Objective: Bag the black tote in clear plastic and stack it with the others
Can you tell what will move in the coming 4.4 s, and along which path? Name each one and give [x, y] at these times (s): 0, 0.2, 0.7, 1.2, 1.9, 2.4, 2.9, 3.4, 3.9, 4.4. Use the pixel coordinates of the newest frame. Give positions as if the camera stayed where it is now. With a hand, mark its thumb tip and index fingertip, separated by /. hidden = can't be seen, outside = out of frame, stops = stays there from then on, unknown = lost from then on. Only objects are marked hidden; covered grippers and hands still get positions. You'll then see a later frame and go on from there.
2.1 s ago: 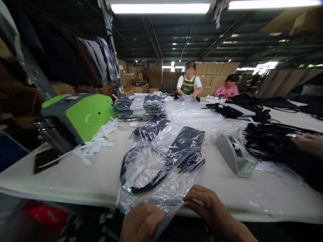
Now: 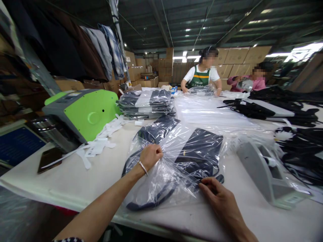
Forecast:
black tote in clear plastic bag: [174, 159] [172, 159] [167, 158] [166, 159] [165, 159] [164, 159] [166, 159] [165, 159] [169, 159] [165, 159]
right hand: [200, 185]/[201, 183] [201, 186]/[203, 181] [293, 194]/[293, 190] [288, 174]/[290, 179] [315, 202]/outside [306, 199]/[312, 202] [310, 198]/[320, 201] [296, 196]/[311, 204] [225, 171]/[234, 176] [163, 159]/[162, 156]

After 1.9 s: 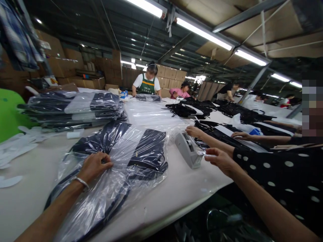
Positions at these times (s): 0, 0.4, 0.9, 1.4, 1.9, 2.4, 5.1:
left hand: [112, 162]/[109, 163] [113, 163]/[109, 163] [112, 162]/[109, 163] [112, 163]/[109, 163] [111, 164]/[109, 163] [110, 164]/[110, 162] [106, 170]/[101, 171]
right hand: [203, 157]/[205, 152] [201, 158]/[203, 158] [202, 156]/[205, 156] [199, 158]/[203, 159] [165, 157]/[170, 158] [114, 168]/[113, 164] unknown

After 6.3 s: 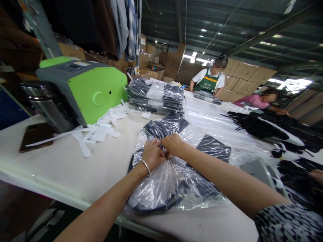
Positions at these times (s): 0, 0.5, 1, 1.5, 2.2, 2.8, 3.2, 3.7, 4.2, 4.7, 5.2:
black tote in clear plastic bag: [176, 163] [177, 164] [178, 163] [175, 162] [167, 161] [177, 172] [171, 161] [170, 159] [168, 165] stops
left hand: [165, 158]/[164, 159] [164, 158]/[163, 158] [164, 149]/[163, 150] [183, 199]/[192, 192] unknown
right hand: [168, 157]/[165, 147] [163, 132]/[166, 123] [161, 136]/[165, 128] [213, 137]/[214, 135] [228, 168]/[225, 176] [233, 220]/[233, 218] [225, 206]/[223, 207] [219, 200]/[211, 190] [226, 213]/[215, 197] [218, 202]/[215, 201] [220, 200]/[213, 203]

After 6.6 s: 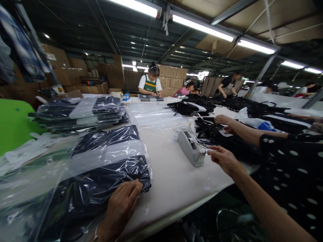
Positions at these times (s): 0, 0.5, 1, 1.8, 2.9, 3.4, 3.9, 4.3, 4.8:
black tote in clear plastic bag: [98, 175] [93, 177] [89, 179] [91, 178] [101, 190] [115, 198] [124, 200] [111, 180] [103, 170]
left hand: [135, 190]/[143, 185] [135, 190]/[143, 186] [139, 190]/[141, 187] [135, 190]/[142, 183] [142, 221]/[147, 220] unknown
right hand: [205, 152]/[208, 148] [201, 166]/[204, 167] [140, 189]/[150, 186] [139, 196]/[148, 186] [159, 205]/[147, 205] [145, 148]/[149, 144] [174, 188]/[177, 191] [140, 202]/[142, 204] [129, 201]/[134, 207]

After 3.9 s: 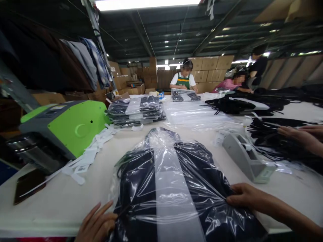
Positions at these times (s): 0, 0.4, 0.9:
black tote in clear plastic bag: [172, 192] [161, 170] [154, 159]
left hand: [103, 228]/[115, 226] [102, 151]/[103, 146] [147, 212]/[152, 198]
right hand: [227, 199]/[229, 203] [190, 200]/[189, 202] [178, 195]/[181, 201]

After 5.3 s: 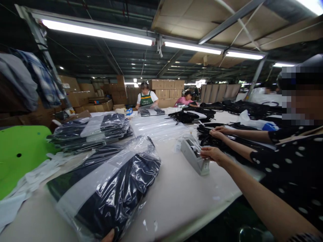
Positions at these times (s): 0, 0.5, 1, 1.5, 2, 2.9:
right hand: [199, 152]/[200, 151] [210, 166]/[212, 165] unknown

